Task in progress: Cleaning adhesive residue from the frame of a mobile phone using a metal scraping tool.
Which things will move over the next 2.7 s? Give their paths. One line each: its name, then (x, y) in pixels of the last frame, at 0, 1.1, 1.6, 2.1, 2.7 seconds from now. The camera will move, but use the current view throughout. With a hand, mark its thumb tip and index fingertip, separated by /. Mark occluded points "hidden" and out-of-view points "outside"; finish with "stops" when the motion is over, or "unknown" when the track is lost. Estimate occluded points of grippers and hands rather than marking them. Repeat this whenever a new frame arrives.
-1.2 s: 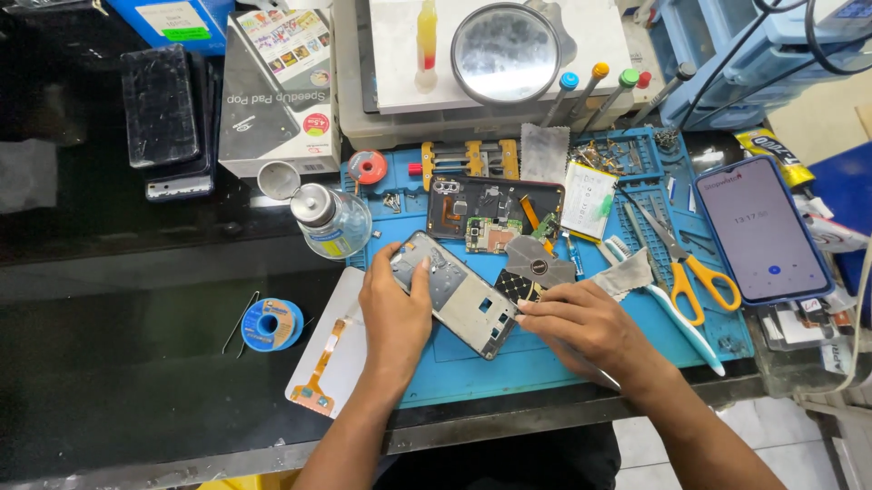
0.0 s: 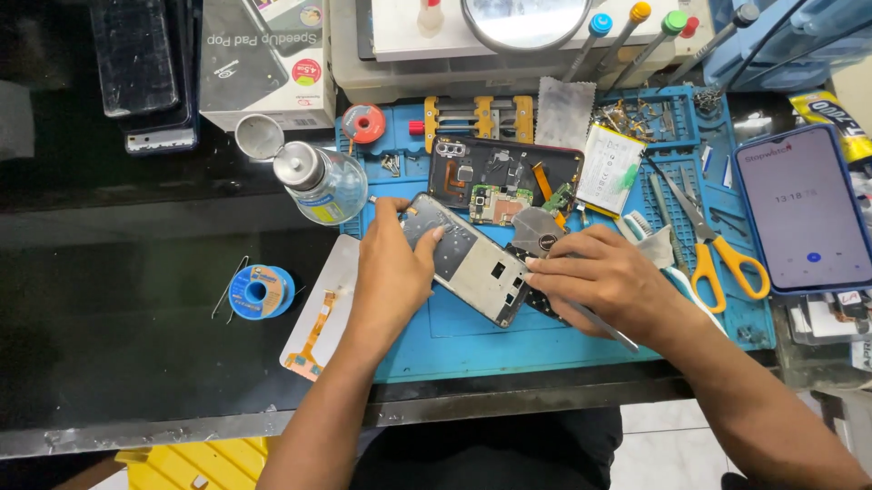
grey and black phone frame: (466, 260) (476, 271) stops
left hand: (433, 229)/(401, 206) (446, 238)/(415, 215) (449, 243)/(425, 226) stops

